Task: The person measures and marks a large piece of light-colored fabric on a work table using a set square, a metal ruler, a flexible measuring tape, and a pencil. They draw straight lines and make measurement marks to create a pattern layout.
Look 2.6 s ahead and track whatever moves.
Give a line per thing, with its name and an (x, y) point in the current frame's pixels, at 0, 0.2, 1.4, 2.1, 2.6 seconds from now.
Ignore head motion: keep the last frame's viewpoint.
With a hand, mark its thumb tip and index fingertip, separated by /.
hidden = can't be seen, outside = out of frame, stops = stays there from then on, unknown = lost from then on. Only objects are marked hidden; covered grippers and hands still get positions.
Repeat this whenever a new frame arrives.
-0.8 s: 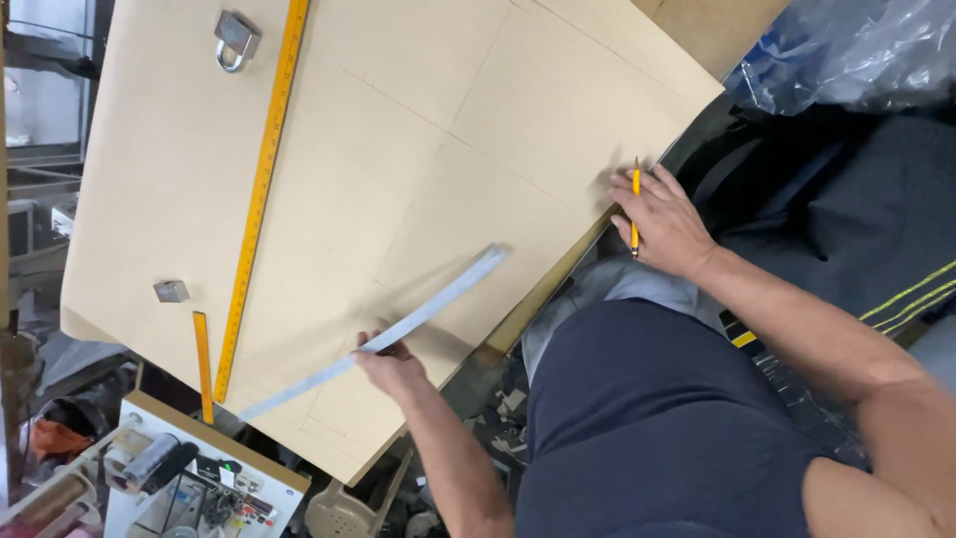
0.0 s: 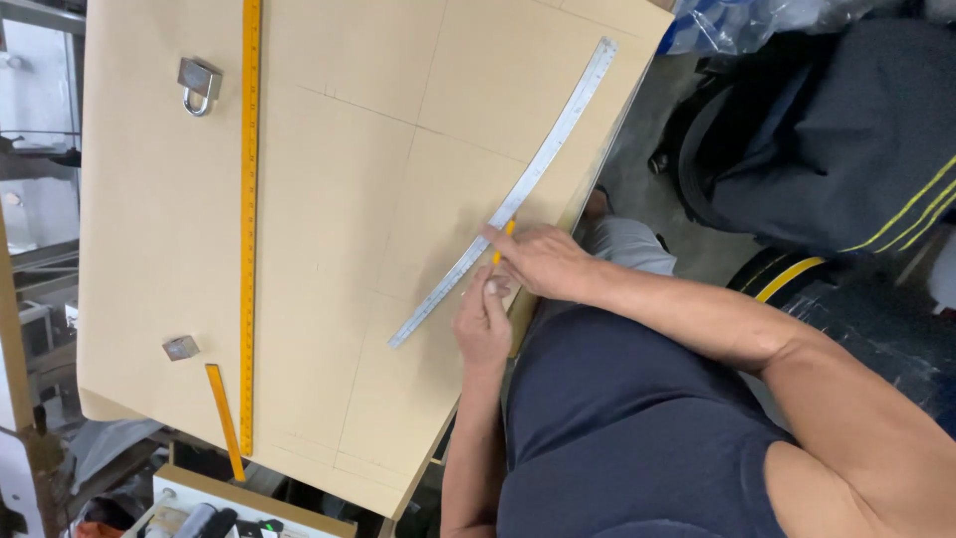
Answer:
curved metal ruler: (512, 202) (511, 205) (519, 173) (528, 145) (515, 175)
yellow pencil: (503, 242) (442, 263) (456, 236) (527, 66) (547, 30)
left hand: (488, 283)/(491, 262) (442, 301)/(439, 281) (446, 266)/(441, 246) (512, 99)/(513, 73) (522, 72)/(535, 48)
right hand: (506, 263)/(499, 240) (526, 212)/(541, 160) (532, 140)/(562, 58) (528, 141)/(559, 61) (527, 148)/(557, 61)

